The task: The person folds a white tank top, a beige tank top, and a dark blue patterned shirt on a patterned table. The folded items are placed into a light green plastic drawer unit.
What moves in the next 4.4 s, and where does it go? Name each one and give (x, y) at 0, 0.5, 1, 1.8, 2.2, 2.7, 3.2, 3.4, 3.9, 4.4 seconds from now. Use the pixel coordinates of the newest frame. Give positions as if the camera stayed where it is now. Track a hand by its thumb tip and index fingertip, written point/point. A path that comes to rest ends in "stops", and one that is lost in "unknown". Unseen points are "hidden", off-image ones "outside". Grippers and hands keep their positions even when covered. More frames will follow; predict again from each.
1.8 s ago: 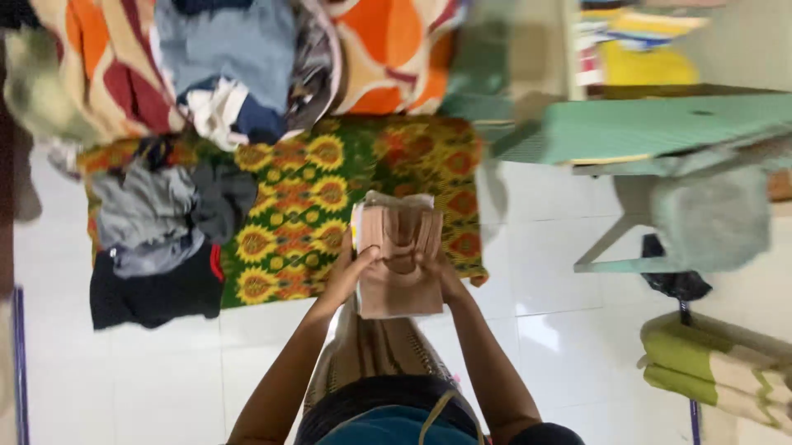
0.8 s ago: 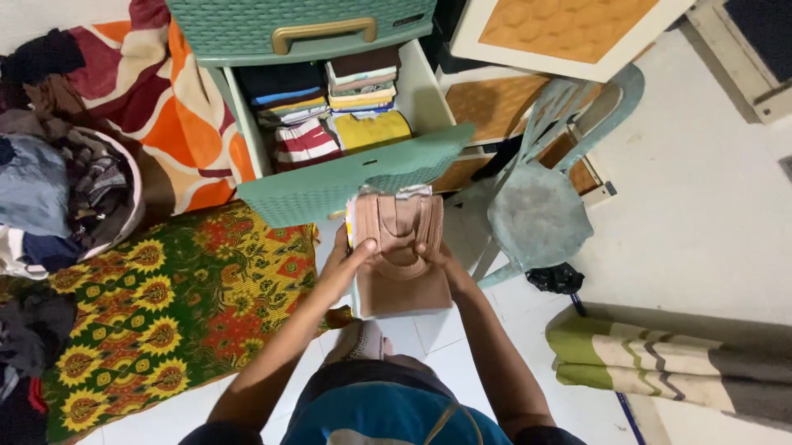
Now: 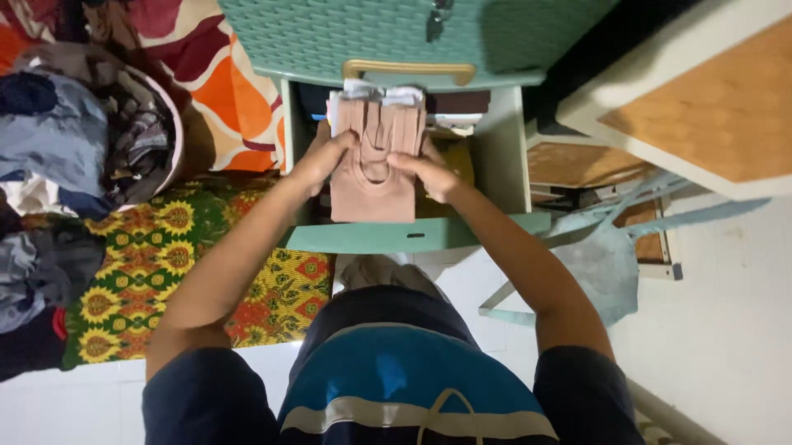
stack of folded tank tops, beige on top: (375, 155) (351, 156) (352, 148) (331, 152) (336, 138) (324, 159) stops
dark blue patterned shirt: (20, 315) (20, 315) (20, 315) (20, 315) (20, 315) (20, 315) (20, 315) (20, 315) (20, 315) (8, 362)
dark grey garment: (68, 253) (68, 253) (68, 253) (68, 253) (68, 253) (68, 253) (68, 253) (68, 253) (103, 313) (95, 310)
left hand: (354, 139)/(344, 117) (335, 136)/(325, 143) (353, 148)/(317, 104) (331, 158)/(288, 132) (323, 159)/(293, 128) (241, 277)/(208, 255) (139, 408)/(112, 394) (110, 421)/(86, 411) (86, 403)/(77, 393) (36, 354)/(4, 362)
right hand: (393, 156)/(395, 125) (361, 155)/(353, 161) (361, 173)/(354, 159) (345, 140)/(366, 113) (353, 128)/(359, 73) (250, 236)/(233, 197) (129, 357)/(97, 341) (119, 350)/(92, 333) (128, 307)/(112, 287) (134, 303)/(121, 286)

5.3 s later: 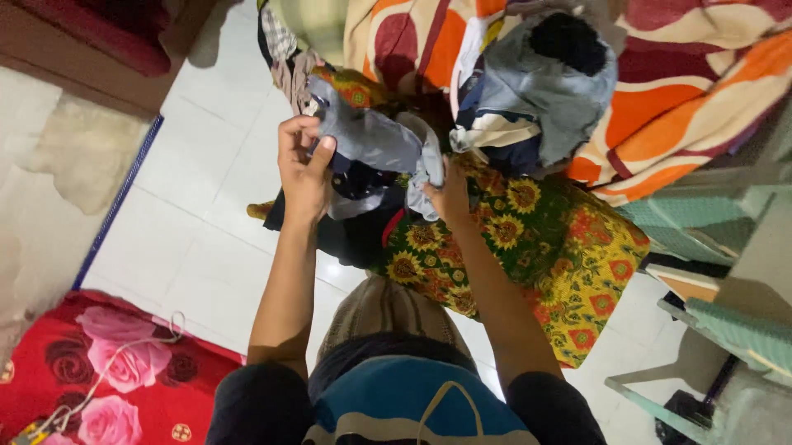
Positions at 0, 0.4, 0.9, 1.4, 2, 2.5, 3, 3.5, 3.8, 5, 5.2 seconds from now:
dark blue patterned shirt: (366, 148) (454, 172) (562, 254) (625, 254) (614, 287) (608, 306) (584, 226) (618, 304) (632, 297) (608, 265) (630, 257)
light grey garment: (426, 167) (497, 237) (594, 277) outside stops
left hand: (332, 137)/(314, 123) (473, 157)/(456, 109) (553, 242)/(544, 230) (652, 238)/(648, 223) (706, 375)/(686, 355) (596, 234)/(590, 230) (521, 191)/(506, 157) (632, 287)/(645, 229) (614, 284)/(621, 253) (588, 272)/(585, 241) (543, 249)/(550, 227)
right hand: (422, 182)/(448, 153) (494, 159)/(482, 139) (682, 219)/(637, 208) (654, 273)/(647, 260) (579, 238)/(577, 223) (630, 259)/(623, 239) (653, 236)/(652, 234) (661, 251)/(652, 244) (693, 232)/(691, 216) (642, 273)/(628, 258) (695, 276)/(710, 264)

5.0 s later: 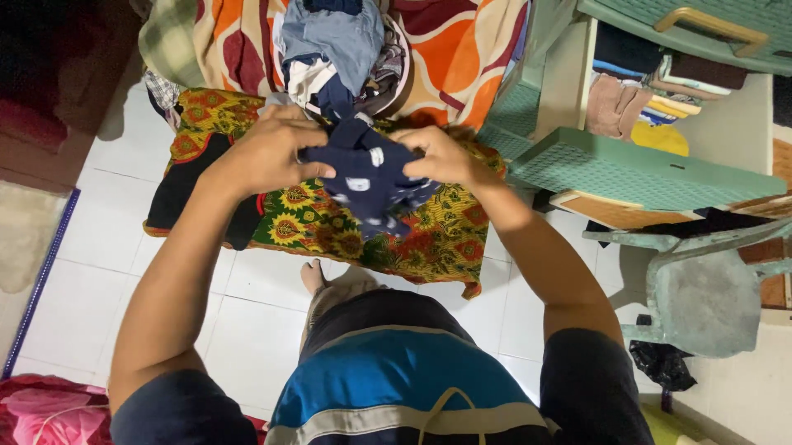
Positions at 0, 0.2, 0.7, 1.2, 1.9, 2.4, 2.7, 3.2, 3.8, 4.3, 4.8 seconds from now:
dark blue patterned shirt: (369, 173) (386, 161) (378, 160) (377, 211) (386, 161) (364, 155) (372, 149) (384, 191) (377, 136) (398, 132) (380, 103)
left hand: (330, 178)/(319, 153) (311, 177)/(312, 158) (315, 93)/(298, 104) (344, 118)/(336, 116) (337, 142)/(354, 132) (349, 92)/(364, 68) (365, 94)/(377, 74) (353, 154)/(357, 148) (370, 99)/(354, 76) (281, 95)/(301, 86) (286, 60)/(262, 58)
right hand: (407, 172)/(393, 164) (419, 152)/(432, 140) (420, 197)/(420, 197) (409, 274)/(406, 268) (415, 170)/(419, 118) (393, 229)/(390, 227) (400, 199)/(391, 197) (414, 161)/(415, 151) (356, 225)/(356, 205) (471, 123)/(493, 114) (506, 65)/(500, 61)

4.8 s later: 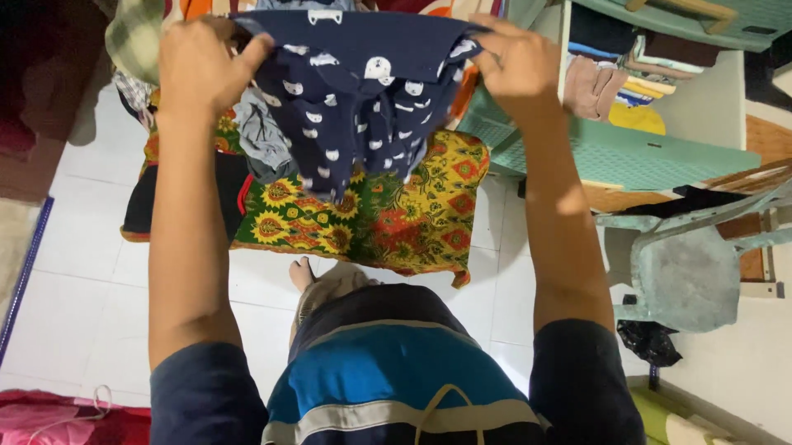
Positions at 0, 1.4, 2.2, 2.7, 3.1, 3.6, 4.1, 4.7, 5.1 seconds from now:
dark blue patterned shirt: (359, 93) (368, 117) (384, 181) (383, 195) (384, 204) (367, 190) (367, 182) (366, 187) (370, 181)
left hand: (259, 51)/(235, 50) (283, 121)/(275, 112) (323, 213)/(306, 196) (297, 217)/(283, 200) (419, 178)/(416, 176) (453, 168)/(446, 183) (457, 165)/(456, 158) (468, 172)/(463, 159) (452, 165)/(451, 159)
right hand: (484, 51)/(478, 46) (469, 94)/(465, 104) (374, 103)/(373, 105) (411, 172)/(411, 152) (475, 191)/(481, 191) (451, 196)/(458, 196) (447, 200)/(449, 203) (459, 203)/(454, 203) (465, 192)/(463, 197)

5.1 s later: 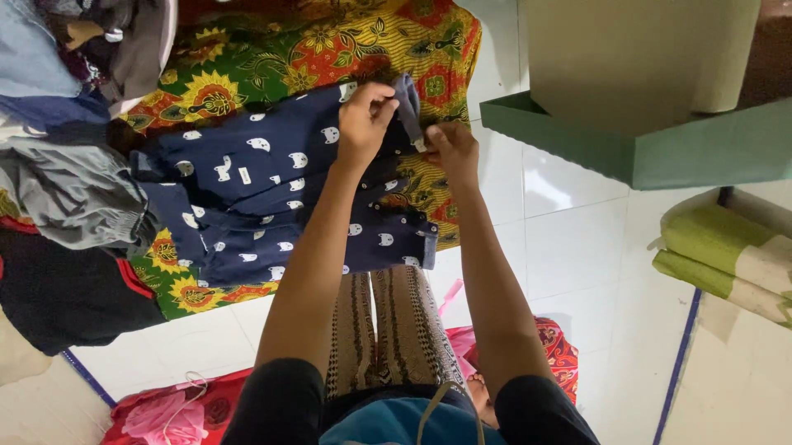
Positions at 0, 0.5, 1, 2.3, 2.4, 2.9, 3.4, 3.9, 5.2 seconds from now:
dark blue patterned shirt: (282, 183) (284, 183) (315, 177) (313, 178) (309, 172) (316, 186) (297, 189) (306, 199) (317, 188)
left hand: (397, 100)/(392, 90) (403, 164)/(401, 155) (430, 231)/(434, 228) (447, 214)/(438, 198) (404, 213)/(395, 200) (271, 275)/(264, 250) (223, 258)/(222, 235) (242, 289)/(245, 270) (309, 244)/(286, 216)
right hand: (433, 126)/(432, 129) (430, 149)/(435, 146) (435, 257)/(445, 249) (450, 230)/(455, 222) (445, 228)/(458, 219) (438, 250)/(434, 243) (437, 229)/(428, 230) (447, 239)/(439, 238) (418, 212)/(440, 178)

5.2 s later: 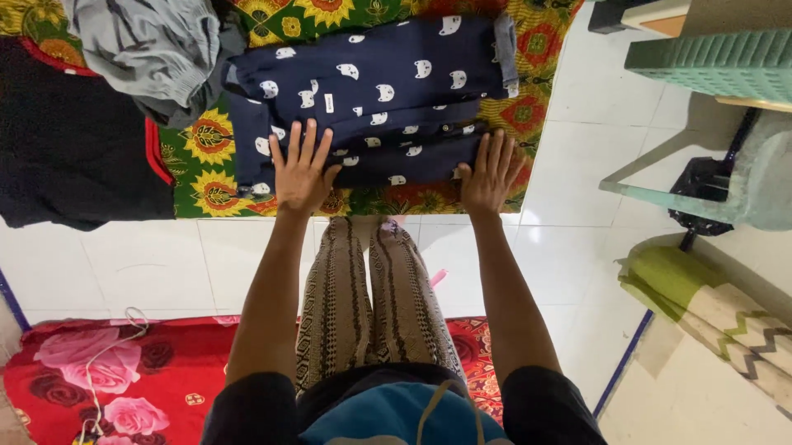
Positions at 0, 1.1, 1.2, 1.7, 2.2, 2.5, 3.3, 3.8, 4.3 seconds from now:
dark blue patterned shirt: (369, 109) (380, 116) (383, 114) (398, 117) (405, 125) (400, 120) (387, 139) (398, 142) (406, 138)
left hand: (340, 167)/(329, 128) (286, 159)/(267, 155) (286, 156)/(264, 153) (301, 112)/(295, 83) (288, 83)/(288, 66) (286, 84)/(284, 72) (279, 147)/(281, 144) (328, 143)/(312, 111) (322, 124)/(302, 91)
right hand: (461, 158)/(489, 132) (494, 155)/(494, 150) (494, 156)/(500, 148) (506, 68)/(505, 11) (531, 118)/(534, 100) (514, 85)/(522, 61) (502, 154)/(501, 144) (462, 140)/(488, 111) (474, 121)/(510, 91)

